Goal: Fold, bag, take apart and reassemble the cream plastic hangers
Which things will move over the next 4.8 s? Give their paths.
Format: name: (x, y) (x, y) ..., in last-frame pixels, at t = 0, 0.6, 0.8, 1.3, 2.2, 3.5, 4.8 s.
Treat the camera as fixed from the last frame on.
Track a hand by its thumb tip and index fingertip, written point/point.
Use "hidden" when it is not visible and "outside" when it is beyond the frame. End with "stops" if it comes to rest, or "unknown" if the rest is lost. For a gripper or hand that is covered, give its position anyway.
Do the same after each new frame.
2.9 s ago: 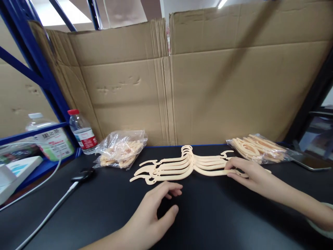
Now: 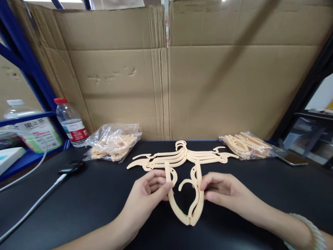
cream folding plastic hanger: (187, 198) (185, 196) (186, 199) (185, 205) (182, 193) stops
left hand: (176, 182)/(171, 178) (178, 189)/(177, 179) (181, 192)/(181, 182) (180, 190)/(179, 180) (171, 208)/(182, 185) (165, 189)/(172, 177) (164, 192)/(172, 181)
right hand: (205, 196)/(202, 193) (205, 217)/(187, 190) (207, 224)/(187, 195) (203, 222)/(193, 209) (208, 212)/(191, 189) (221, 161)/(213, 152) (218, 160)/(216, 161)

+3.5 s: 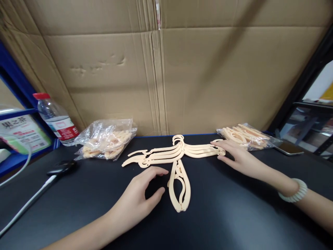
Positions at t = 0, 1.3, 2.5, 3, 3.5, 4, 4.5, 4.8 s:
left hand: (162, 186)/(169, 174) (161, 189)/(169, 177) (159, 176)/(154, 153) (159, 172)/(155, 152) (158, 170)/(161, 159) stops
right hand: (219, 154)/(211, 145) (216, 154)/(214, 155) (226, 152)/(219, 151) (222, 157)/(215, 154) (225, 153)/(219, 150) (227, 152)/(219, 150) (222, 155)/(215, 154) (218, 158)/(214, 150)

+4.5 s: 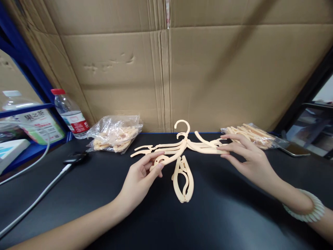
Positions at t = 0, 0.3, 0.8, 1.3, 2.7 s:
cream folding plastic hanger: (186, 144) (185, 144) (188, 148) (191, 148) (190, 187)
left hand: (165, 162)/(166, 154) (165, 162)/(165, 153) (164, 161)/(160, 148) (164, 161)/(159, 148) (181, 176)/(178, 169)
right hand: (226, 152)/(219, 150) (222, 155)/(218, 146) (227, 149)/(218, 144) (231, 145)/(230, 141) (215, 210)/(196, 190)

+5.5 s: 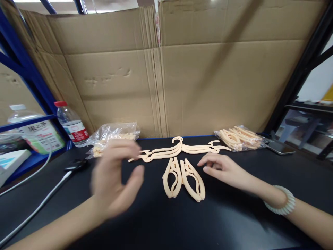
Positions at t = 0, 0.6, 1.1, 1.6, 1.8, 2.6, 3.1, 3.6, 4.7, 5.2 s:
cream folding plastic hanger: (181, 149) (181, 149) (181, 149) (183, 140) (187, 133) (178, 145) (181, 151) (178, 148) (182, 179) (177, 183)
left hand: (145, 163)/(147, 154) (154, 170)/(159, 161) (154, 170)/(159, 163) (151, 165)/(154, 158) (151, 164)/(154, 161) (158, 166)/(158, 152) (158, 160)/(159, 162) (155, 159)/(157, 161) (163, 163)/(161, 168) (168, 169)/(171, 172)
right hand: (204, 168)/(200, 167) (213, 153)/(207, 150) (209, 154)/(206, 152) (212, 147)/(212, 149) (216, 143)/(216, 145) (212, 151)/(205, 148) (219, 149)/(213, 147) (218, 150)/(206, 148) (207, 154)/(205, 147) (196, 192)/(181, 181)

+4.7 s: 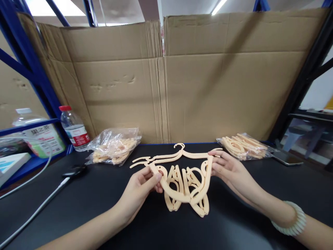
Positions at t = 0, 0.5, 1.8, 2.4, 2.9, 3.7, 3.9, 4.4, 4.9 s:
cream folding plastic hanger: (174, 187) (174, 187) (174, 187) (173, 186) (171, 184) (165, 177) stops
cream folding plastic hanger: (196, 191) (196, 191) (196, 191) (196, 191) (191, 189) (183, 180) stops
cream folding plastic hanger: (185, 191) (180, 197) (199, 184) (211, 184) (207, 179) (201, 176) (200, 176) (202, 178) (202, 178)
left hand: (164, 172)/(163, 177) (170, 179)/(173, 183) (174, 194)/(178, 179) (174, 216)/(188, 196) outside/(194, 207) (176, 238)/(185, 192) (175, 232)/(185, 191) (177, 228)/(184, 191) (168, 196)/(175, 176)
right hand: (211, 164)/(209, 156) (201, 207)/(184, 194) (210, 178)/(203, 186) (213, 187)/(216, 188) (207, 248)/(187, 188) unknown

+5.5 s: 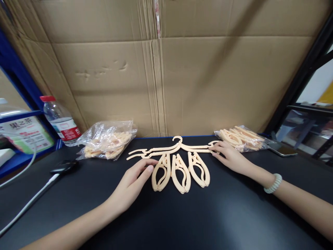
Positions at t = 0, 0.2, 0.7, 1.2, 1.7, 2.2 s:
cream folding plastic hanger: (181, 146) (181, 146) (182, 143) (188, 131) (174, 150) (174, 149)
left hand: (153, 165)/(160, 165) (153, 164)/(160, 164) (154, 165)/(159, 166) (150, 162)/(150, 155) (155, 171)/(156, 155) (155, 169)/(156, 161)
right hand: (213, 153)/(209, 151) (213, 153)/(210, 153) (213, 151)/(214, 152) (218, 147)/(221, 148) (215, 156)/(215, 157) (223, 155)/(212, 151)

